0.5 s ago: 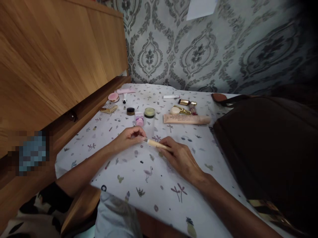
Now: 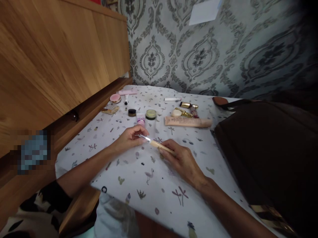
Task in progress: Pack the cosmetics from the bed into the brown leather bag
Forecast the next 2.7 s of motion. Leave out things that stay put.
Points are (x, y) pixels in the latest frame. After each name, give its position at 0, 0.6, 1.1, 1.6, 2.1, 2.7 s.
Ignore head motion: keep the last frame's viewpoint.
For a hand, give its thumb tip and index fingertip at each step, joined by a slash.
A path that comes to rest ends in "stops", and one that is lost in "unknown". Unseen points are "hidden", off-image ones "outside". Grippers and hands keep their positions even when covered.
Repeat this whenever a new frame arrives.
slim beige cosmetic tube with silver cap: (158, 145) (158, 146) (158, 143) (157, 146) (155, 143) (151, 147)
left hand: (148, 140)/(147, 136) (148, 135)/(147, 138) (150, 137)/(150, 134) (150, 135)/(148, 137) (150, 129)/(144, 138) (150, 129)/(142, 139)
right hand: (160, 149)/(160, 151) (159, 149)/(159, 152) (162, 146)/(160, 152) (161, 145)/(162, 157) (160, 150)/(159, 148) (154, 148)/(151, 159)

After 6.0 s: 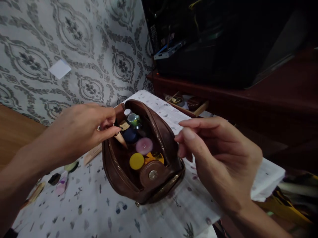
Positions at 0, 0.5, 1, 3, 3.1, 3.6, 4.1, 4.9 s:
slim beige cosmetic tube with silver cap: (119, 137) (122, 140) (121, 139) (118, 123) (118, 123) (117, 127) stops
left hand: (118, 126)/(107, 128) (119, 132)/(113, 134) (118, 129)/(112, 130) (122, 112)/(114, 108) (119, 112)/(112, 108) (114, 115)/(112, 114) (118, 123)/(114, 122) (113, 128)/(119, 121)
right hand: (181, 127)/(179, 125) (184, 132)/(183, 129) (184, 134)/(183, 132) stops

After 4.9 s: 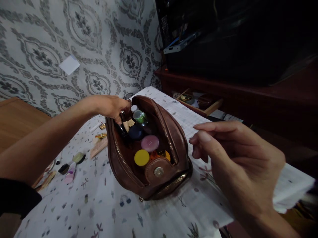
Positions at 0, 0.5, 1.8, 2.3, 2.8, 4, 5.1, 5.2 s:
white tube with black cap: (60, 157) (60, 157) (60, 157) (60, 157) (60, 157) (100, 169) (101, 184) (102, 181)
left hand: (120, 123)/(126, 117) (121, 118)/(126, 116) (128, 107)/(122, 114) unknown

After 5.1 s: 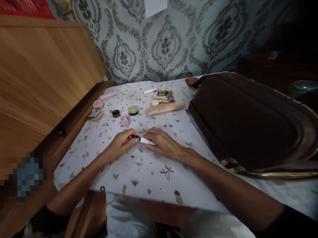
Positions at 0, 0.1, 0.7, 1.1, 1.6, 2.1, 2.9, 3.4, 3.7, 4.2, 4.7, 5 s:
white tube with black cap: (148, 141) (149, 139) (153, 136) (153, 137) (152, 135) (150, 136) (150, 141) (146, 133) (145, 130) (146, 132) (145, 133) (143, 133)
left hand: (139, 139)/(139, 140) (141, 135)/(140, 136) (141, 125)/(142, 129) (143, 126)/(137, 137) (143, 126)/(141, 129) (141, 124)/(139, 129) (137, 123)/(138, 129) (132, 118)/(132, 125) (131, 117)/(130, 125) (129, 117)/(130, 123) (143, 126)/(145, 131) (144, 128)/(144, 134)
right hand: (142, 146)/(144, 144) (144, 141)/(145, 141) (148, 136)/(149, 136) (147, 137)/(147, 135) (147, 134)/(147, 134) (144, 138)/(144, 132) (140, 134)/(144, 143) (143, 134)/(144, 132) (146, 126)/(148, 129) (145, 127)/(149, 134) (139, 135)/(148, 140) (149, 121)/(150, 123)

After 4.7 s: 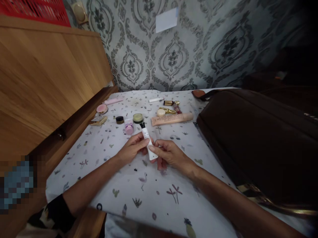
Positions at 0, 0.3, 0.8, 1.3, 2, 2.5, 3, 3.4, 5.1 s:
white tube with black cap: (149, 143) (147, 143) (156, 141) (155, 137) hidden hidden hidden hidden hidden
left hand: (151, 138)/(151, 142) (152, 139)/(149, 146) (154, 144)/(157, 147) (149, 139)/(148, 147) (311, 135)/(263, 173) outside (293, 154)/outside (294, 153)/outside (297, 158)/outside
right hand: (146, 147)/(154, 153) (159, 133)/(157, 134) (167, 126)/(170, 134) (169, 125)/(167, 126) unknown

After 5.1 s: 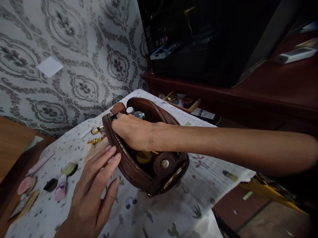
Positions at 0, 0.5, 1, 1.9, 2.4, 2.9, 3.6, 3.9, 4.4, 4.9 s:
right hand: (121, 137)/(119, 140) (123, 127)/(114, 127) (122, 131)/(116, 132) (125, 132)/(117, 130) (124, 135)/(118, 137) (122, 132)/(118, 136) (119, 134)/(117, 137) (124, 135)/(119, 138) (129, 129)/(124, 136) (143, 144)/(137, 146)

